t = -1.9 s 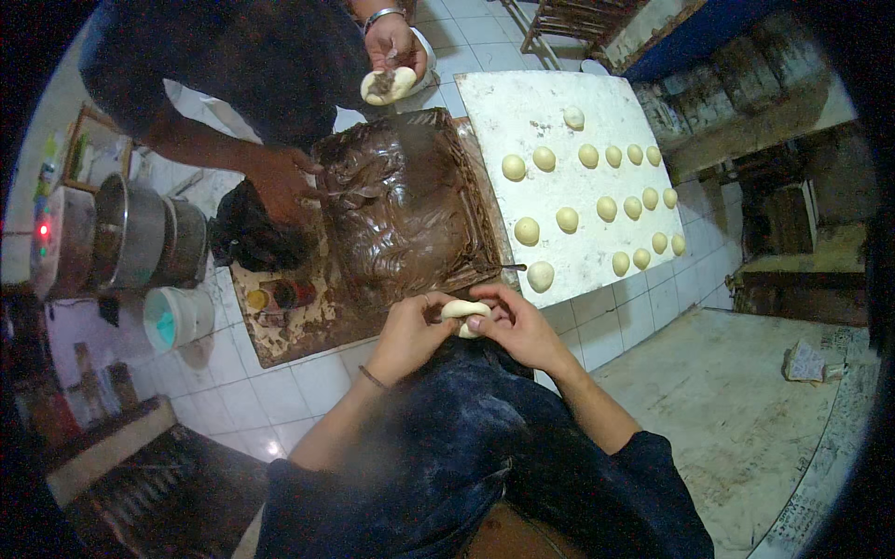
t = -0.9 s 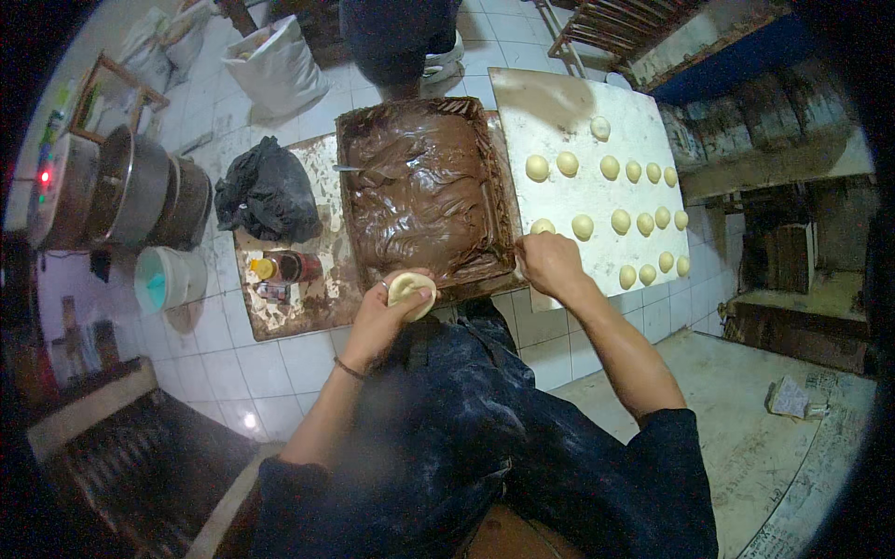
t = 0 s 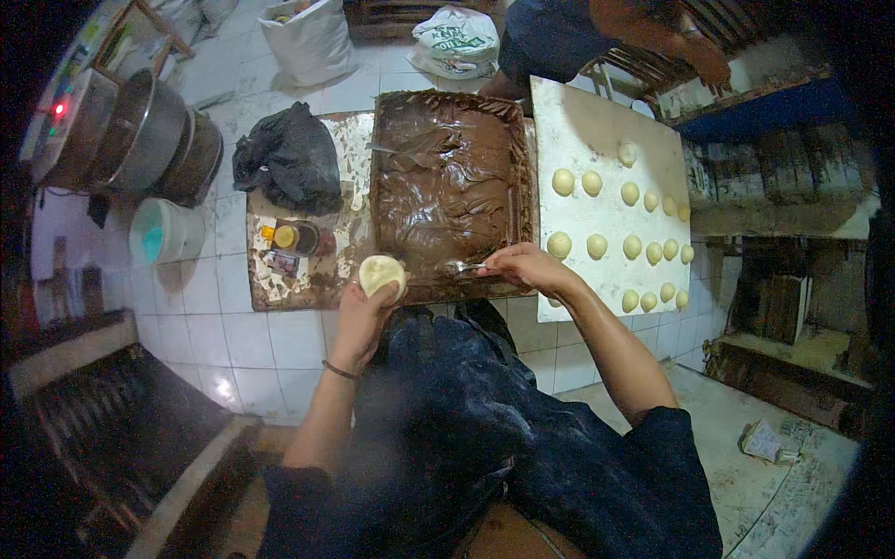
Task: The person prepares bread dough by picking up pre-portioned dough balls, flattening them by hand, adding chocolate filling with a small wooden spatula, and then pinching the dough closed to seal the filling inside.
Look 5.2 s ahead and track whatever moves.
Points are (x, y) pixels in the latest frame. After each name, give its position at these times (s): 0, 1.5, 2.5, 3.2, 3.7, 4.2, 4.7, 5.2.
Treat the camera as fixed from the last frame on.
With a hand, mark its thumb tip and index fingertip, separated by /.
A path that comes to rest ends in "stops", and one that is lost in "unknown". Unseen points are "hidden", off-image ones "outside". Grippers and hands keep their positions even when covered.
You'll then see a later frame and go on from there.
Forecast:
pale dough ball: (382, 277) (452, 263) (476, 280) (505, 264) (538, 318) (538, 318) (519, 324) (532, 306)
small chocolate-coated spatula: (470, 267) (475, 271) hidden hidden (562, 283) hidden hidden hidden
left hand: (394, 282)/(391, 264) (416, 224)/(459, 235) (434, 236)/(492, 247) (469, 263)/(470, 238) (509, 320)/(511, 303) (508, 314)/(513, 297) (498, 297)/(496, 278) (491, 304)/(489, 283)
right hand: (488, 265)/(481, 270) (505, 290)/(499, 269) (503, 315)/(498, 263) (529, 294)/(534, 275) (565, 343)/(570, 322) (565, 350)/(573, 317) (554, 322)/(535, 291) (570, 311)/(557, 293)

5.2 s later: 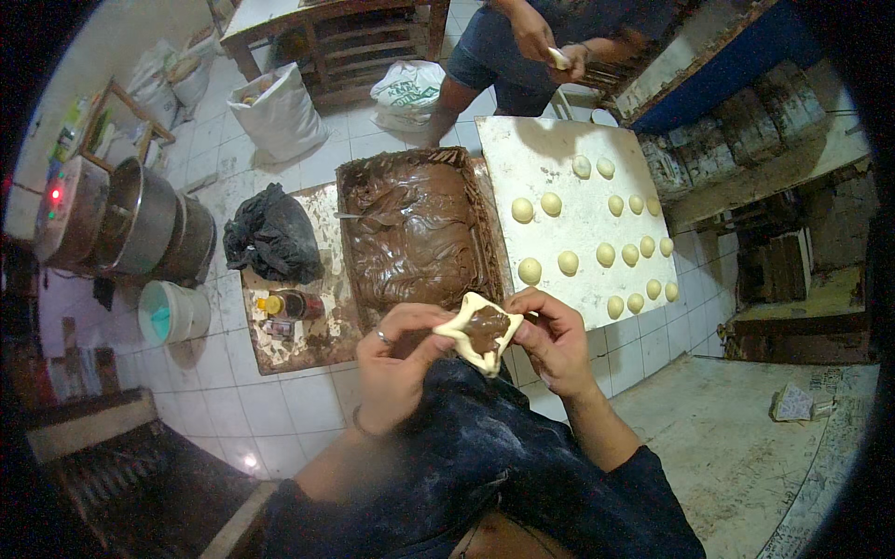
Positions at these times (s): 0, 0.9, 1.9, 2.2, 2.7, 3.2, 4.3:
pale dough ball: (481, 331) (485, 352) (485, 315) (492, 312) (472, 309) (490, 326) (461, 356)
left hand: (442, 335)/(438, 318) (472, 360)/(475, 335) (458, 316)/(457, 292) (457, 318)/(448, 306) (468, 327)/(456, 315) (480, 352)/(466, 335) (498, 394)/(491, 310)
right hand: (518, 328)/(506, 315) (505, 346)/(501, 320) (511, 339)/(520, 312) (532, 321)/(535, 304) (497, 350)/(484, 313) (506, 339)/(505, 302) (493, 354)/(484, 339)

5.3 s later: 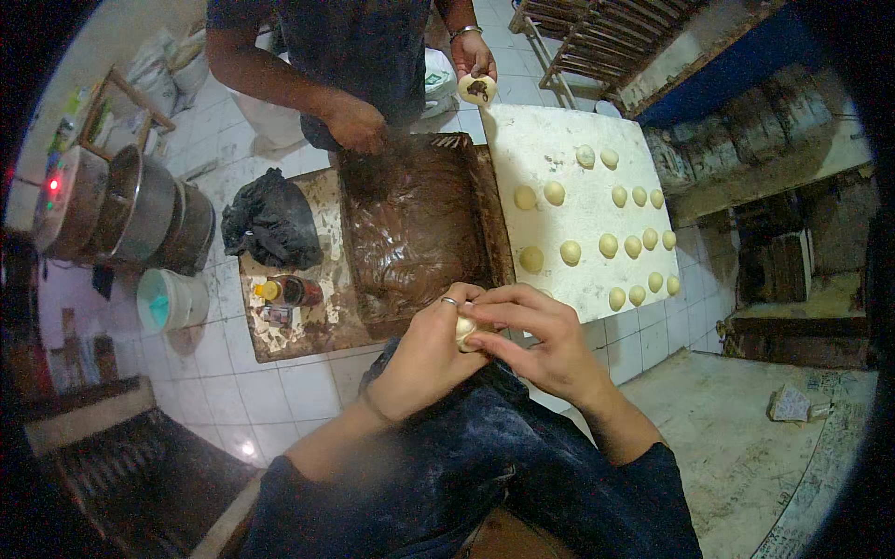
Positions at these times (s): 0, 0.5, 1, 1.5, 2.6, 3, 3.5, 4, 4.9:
pale dough ball: (467, 334) (474, 335) (479, 332) (464, 297) (498, 331) (491, 304) (467, 297) (464, 306) (510, 341)
left hand: (493, 347)/(483, 298) (501, 354)/(493, 311) (501, 347)/(496, 313) (466, 264)/(485, 297) (545, 370)/(565, 311) (525, 307)/(527, 247) (441, 264)/(479, 273) (450, 263)/(473, 281) (509, 338)/(502, 308)
right hand: (484, 334)/(474, 312) (491, 338)/(479, 316) (490, 336)/(480, 320) (498, 316)/(517, 268) (524, 324)/(513, 275) (507, 328)/(536, 251) (485, 328)/(481, 305) (486, 322)/(486, 299) (511, 352)/(519, 314)

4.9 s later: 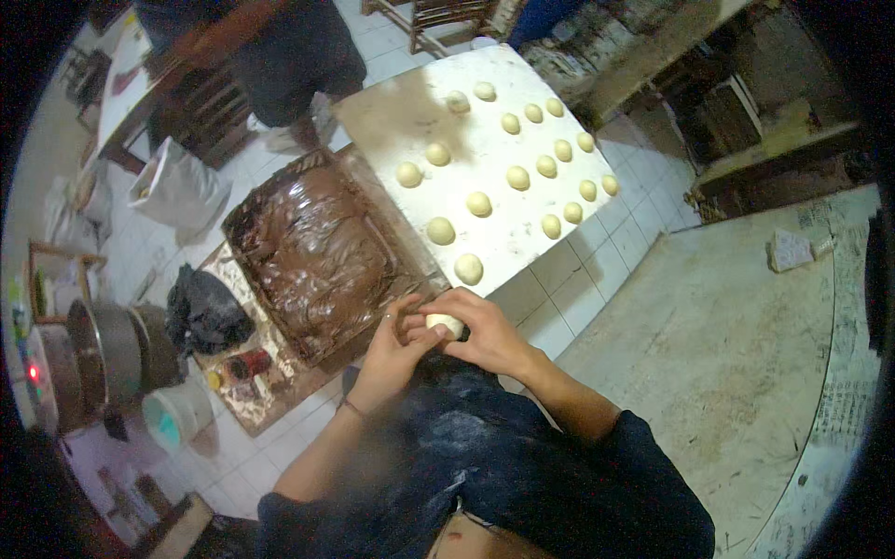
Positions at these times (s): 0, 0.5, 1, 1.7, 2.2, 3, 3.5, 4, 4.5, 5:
pale dough ball: (445, 326) (505, 240) stops
pale dough ball: (551, 225) (551, 225) (551, 225) (473, 268) (387, 302) (397, 347) (331, 339) (307, 354) (302, 352) (306, 344)
small chocolate-coated spatula: hidden hidden hidden hidden hidden (415, 283) (414, 279) (386, 288) (377, 305) (373, 292)
left hand: (433, 327)/(419, 299) (387, 349)/(388, 339) (379, 340)/(381, 331) (410, 310)/(409, 289) (385, 305)/(382, 296) (408, 351)/(404, 326) (336, 330)/(344, 322) (307, 346)/(311, 332) (313, 351)/(305, 332) (295, 336)/(306, 325)
right hand: (444, 339)/(433, 299) (495, 233)/(509, 214) (506, 242)/(512, 223) (479, 271)/(464, 251) (403, 308)/(401, 300) (400, 346)/(398, 331) (432, 282)/(428, 271) (401, 279)/(403, 274) (383, 299)/(384, 296) (392, 275)/(392, 281)

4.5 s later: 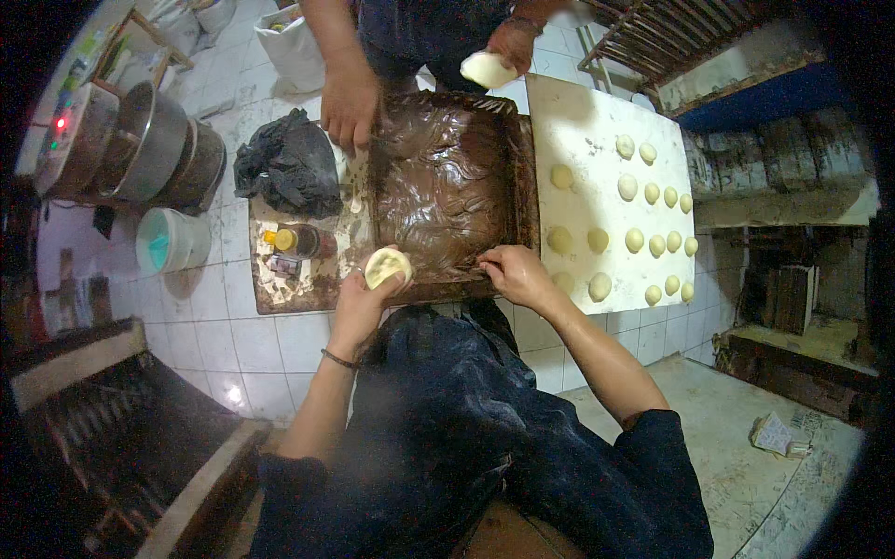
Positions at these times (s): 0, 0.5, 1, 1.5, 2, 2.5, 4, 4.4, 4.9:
pale dough ball: (387, 268) (399, 263) (466, 262) (454, 269) (451, 263) (490, 271) (505, 305) (514, 332) (509, 310)
small chocolate-coated spatula: (475, 267) (483, 254) (496, 253) (493, 276) (500, 258) hidden hidden hidden hidden
left hand: (399, 273)/(397, 251) (391, 249)/(403, 244) (435, 221)/(475, 233) (426, 228)/(465, 248) (425, 229)/(462, 239) (469, 269)/(488, 242) (476, 309)/(478, 283) (493, 331)/(506, 314) (496, 318)/(497, 298)
right hand: (483, 266)/(482, 262) (510, 251)/(502, 255) (530, 259)/(525, 251) (535, 299)/(527, 282) (515, 283)/(516, 258) (515, 286)/(518, 259) (542, 304)/(536, 293) (534, 339)/(533, 316) (525, 324)/(527, 298)

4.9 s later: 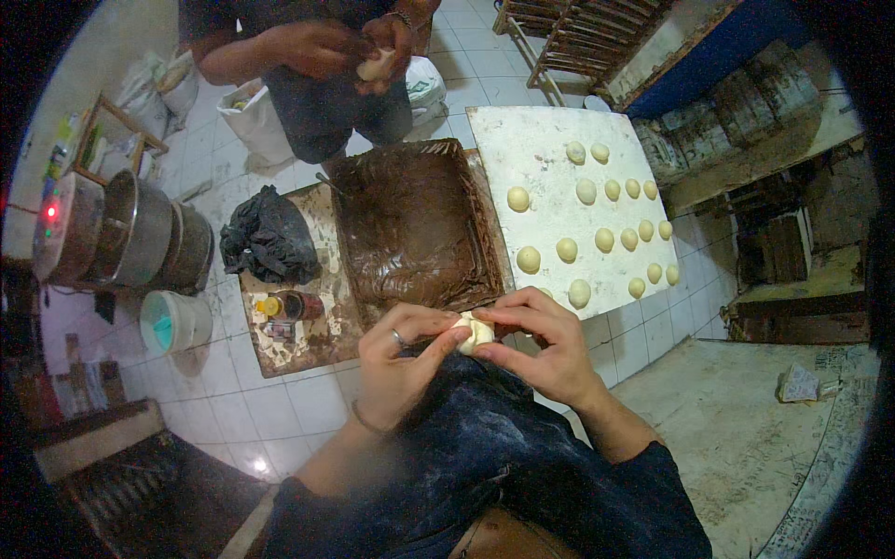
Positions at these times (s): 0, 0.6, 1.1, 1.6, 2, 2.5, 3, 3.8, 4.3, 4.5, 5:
pale dough ball: (473, 333) (457, 342) (457, 330) (477, 331) (554, 347) (618, 361) (662, 370) (649, 373) (678, 358) (669, 374) (667, 386)
left hand: (462, 342)/(458, 323) (482, 350)/(476, 321) (482, 344)/(474, 289) (498, 344)/(489, 299) (569, 358)/(553, 325) (626, 371)/(618, 335) (667, 379)/(659, 347) (659, 375)/(649, 358) (700, 358)/(701, 343) (704, 373)/(701, 361) (701, 394)/(704, 360)
right hand: (487, 341)/(484, 318) (473, 356)/(461, 334) (476, 337)/(470, 320) (493, 337)/(487, 318) (571, 358)/(560, 339) (633, 370)/(628, 356) (681, 383)/(681, 366) (668, 375)/(666, 362) (679, 368)/(677, 331) (686, 375)/(663, 337) (674, 377)/(654, 360)

